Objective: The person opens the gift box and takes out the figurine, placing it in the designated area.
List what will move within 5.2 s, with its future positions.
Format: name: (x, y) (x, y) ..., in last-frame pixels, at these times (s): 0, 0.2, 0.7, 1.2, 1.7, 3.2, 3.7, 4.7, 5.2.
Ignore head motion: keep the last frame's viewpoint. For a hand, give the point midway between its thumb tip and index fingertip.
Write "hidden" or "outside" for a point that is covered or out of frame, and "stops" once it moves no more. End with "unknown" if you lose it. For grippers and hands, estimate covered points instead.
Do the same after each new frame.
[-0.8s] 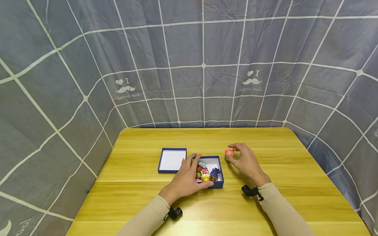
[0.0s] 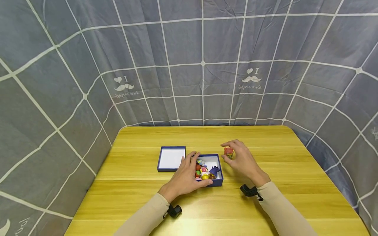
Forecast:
red and white figurine: (204, 172) (204, 172) (204, 172) (204, 172) (204, 172) (204, 170) (205, 168) (208, 156) (209, 153)
right hand: (220, 151) (217, 154) (207, 163) (199, 171) (199, 173) (200, 172) (200, 169) (203, 159) (202, 156)

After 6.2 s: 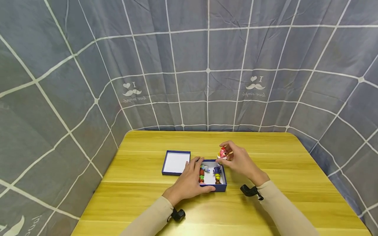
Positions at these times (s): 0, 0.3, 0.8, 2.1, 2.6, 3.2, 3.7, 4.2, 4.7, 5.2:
red and white figurine: (223, 153) (229, 149) (235, 147) (247, 152) (246, 157) stops
right hand: (216, 155) (222, 151) (229, 146) (243, 151) (242, 156) (241, 157) (240, 158) (239, 157) (241, 155) (239, 152)

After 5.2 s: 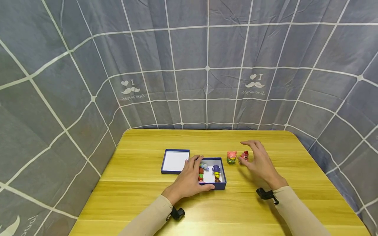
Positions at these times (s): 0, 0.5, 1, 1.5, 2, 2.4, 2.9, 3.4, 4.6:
right hand: (239, 151) (235, 151) (224, 157) (210, 166) (203, 171) (199, 172) stops

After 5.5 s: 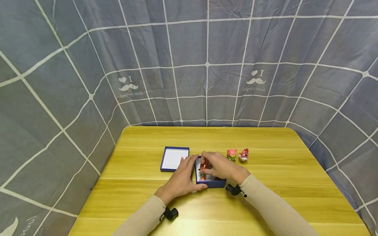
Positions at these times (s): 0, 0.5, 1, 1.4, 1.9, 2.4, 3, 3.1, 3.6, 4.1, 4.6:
brown and green figurine: (203, 170) (203, 170) (204, 169) (205, 168) (206, 165) (207, 165) (210, 165) (210, 165) (214, 164) (217, 162) (220, 159)
right hand: (199, 170) (198, 168) (199, 167) (200, 166) (201, 163) (202, 164) (204, 166) (205, 166) (209, 164) (211, 162) (214, 157)

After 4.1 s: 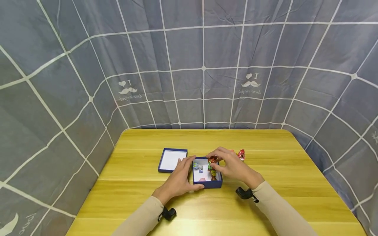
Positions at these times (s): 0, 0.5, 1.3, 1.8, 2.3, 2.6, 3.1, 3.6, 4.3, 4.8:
brown and green figurine: (213, 162) (216, 159) (219, 157) (224, 156) (228, 154) (232, 153) (238, 152) (242, 153) (248, 154) (251, 154)
right hand: (207, 162) (210, 157) (213, 155) (219, 154) (224, 152) (228, 152) (235, 151) (239, 151) (244, 152) (247, 153)

